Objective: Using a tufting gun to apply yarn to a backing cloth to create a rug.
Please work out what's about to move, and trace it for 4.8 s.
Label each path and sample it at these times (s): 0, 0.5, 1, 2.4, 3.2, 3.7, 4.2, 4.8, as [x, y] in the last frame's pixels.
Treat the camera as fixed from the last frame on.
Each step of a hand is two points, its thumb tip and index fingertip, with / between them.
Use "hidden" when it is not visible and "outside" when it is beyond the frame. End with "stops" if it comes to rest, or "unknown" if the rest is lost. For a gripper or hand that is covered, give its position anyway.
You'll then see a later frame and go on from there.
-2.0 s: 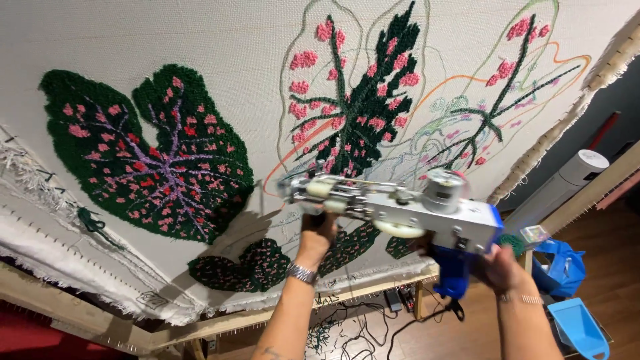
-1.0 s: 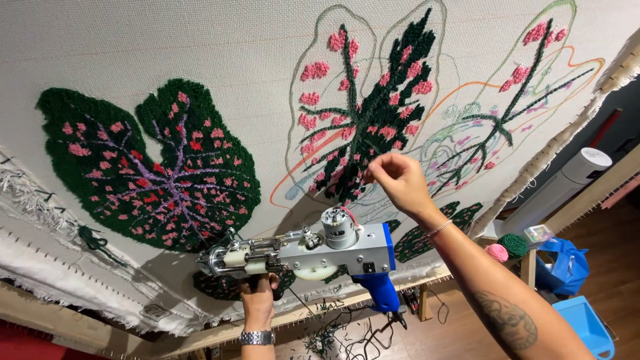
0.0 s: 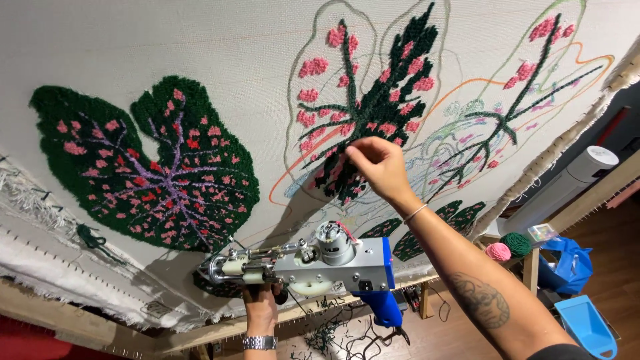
silver and blue tufting gun: [315, 268] [325, 268] [348, 257] [261, 296] [363, 240] [453, 255] [467, 254] [471, 248]
dark green yarn strand: [298, 305] [298, 305] hidden hidden [358, 298] stops
left hand: [265, 274]/[262, 269] [282, 270]/[280, 258] [301, 256]/[304, 263] [217, 302]/[216, 292] [303, 255]/[306, 258] [363, 242]/[367, 236] [388, 235]/[383, 239] [384, 216]/[380, 213]
right hand: [353, 152]/[353, 151] [352, 274]/[344, 260] [372, 321]/[379, 322] unknown

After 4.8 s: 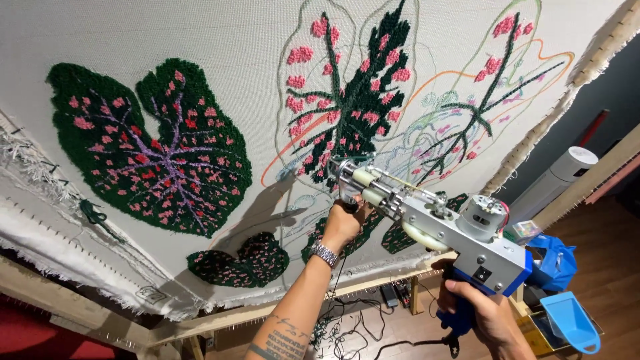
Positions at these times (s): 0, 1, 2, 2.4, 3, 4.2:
silver and blue tufting gun: [448, 232] [436, 221] [395, 214] [400, 210] [412, 207] [429, 224]
left hand: [367, 206]/[364, 204] [365, 197]/[360, 192] [340, 179]/[341, 179] [350, 173]/[345, 172] [356, 175]/[349, 166] [368, 201]/[363, 204]
right hand: [451, 283]/[448, 285] [434, 275]/[432, 272] [389, 260]/[391, 255] [391, 258]/[389, 250] [403, 258]/[402, 259] [424, 273]/[419, 262]

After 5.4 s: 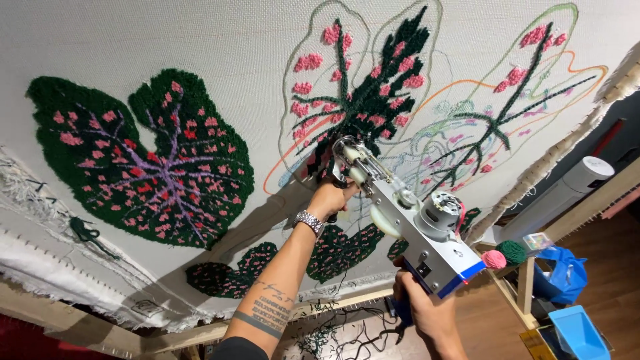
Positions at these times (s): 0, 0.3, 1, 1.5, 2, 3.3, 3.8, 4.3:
silver and blue tufting gun: [413, 226] [419, 219] [441, 226] [475, 241] [452, 240] [417, 229] [427, 226] [452, 229]
left hand: [362, 186]/[357, 188] [368, 180]/[365, 180] [377, 189]/[375, 184] [389, 198]/[389, 206] [383, 217]/[376, 219] [368, 191]/[368, 191] [371, 184]/[367, 190] [381, 192]/[379, 191]
right hand: [404, 274]/[400, 267] [411, 270]/[409, 266] [431, 281]/[428, 272] [470, 299]/[460, 284] [449, 297]/[442, 283] [412, 281]/[410, 274] [419, 280]/[418, 267] [451, 289]/[450, 276]

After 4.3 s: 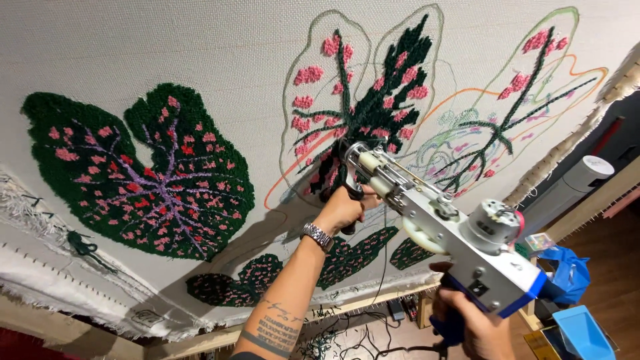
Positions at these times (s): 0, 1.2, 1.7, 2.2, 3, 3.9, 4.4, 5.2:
silver and blue tufting gun: [450, 234] [463, 245] [452, 246] [481, 257] [466, 247] [423, 234] [417, 235] [428, 232]
left hand: [378, 198]/[376, 197] [386, 227]/[380, 230] [385, 222]/[375, 227] [332, 172]/[347, 171] [359, 214]/[362, 201] [371, 206]/[368, 201] [347, 197]/[346, 190] [366, 189]/[360, 178]
right hand: [450, 295]/[450, 281] [463, 302]/[465, 306] [452, 305]/[450, 302] [485, 327]/[472, 300] [467, 308]/[463, 305] [424, 297]/[426, 290] [399, 283]/[396, 272] [414, 287]/[411, 281]

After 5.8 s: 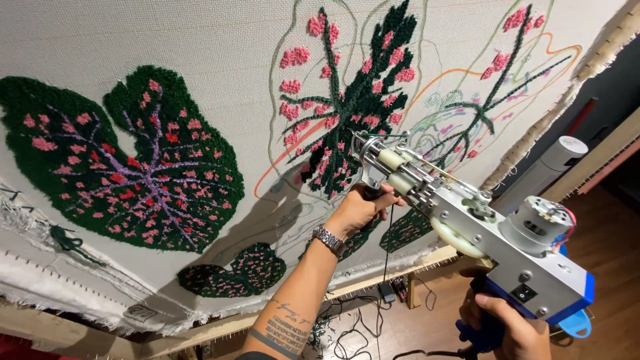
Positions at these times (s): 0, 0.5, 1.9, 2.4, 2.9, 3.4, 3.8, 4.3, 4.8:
silver and blue tufting gun: [482, 232] [473, 231] [311, 287] [307, 293] [306, 290] [307, 290] [306, 277] [403, 255] [451, 260]
left hand: [394, 195]/[394, 198] [381, 204]/[380, 204] [259, 297]/[259, 294] [257, 310]/[255, 306] [257, 304]/[256, 301] [260, 307]/[259, 304] [258, 289]/[260, 291] [324, 243]/[324, 243] [367, 240]/[363, 241]
right hand: [482, 298]/[470, 277] [482, 293]/[469, 276] [326, 168]/[330, 153] [327, 161]/[334, 160] [353, 229]/[351, 222] [336, 214]/[333, 186] [379, 261]/[358, 245] [424, 302]/[426, 304] [465, 307]/[468, 308]

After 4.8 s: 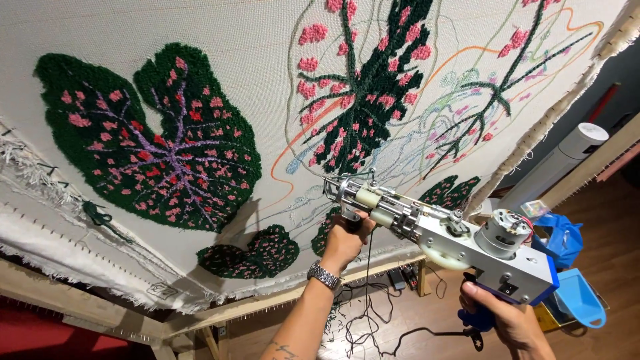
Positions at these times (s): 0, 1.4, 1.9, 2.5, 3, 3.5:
silver and blue tufting gun: [458, 242] [413, 227] [267, 180] [314, 210] [273, 228] [307, 212]
dark green yarn strand: [367, 275] [362, 296] [433, 285] [417, 250] [390, 191] [372, 357]
left hand: [373, 222]/[369, 223] [347, 213]/[352, 226] [214, 190]/[219, 202] [268, 216]/[262, 232] [221, 225]/[225, 229] [249, 211]/[255, 220]
right hand: [470, 288]/[472, 290] [359, 281]/[350, 259] [452, 296]/[461, 302] unknown

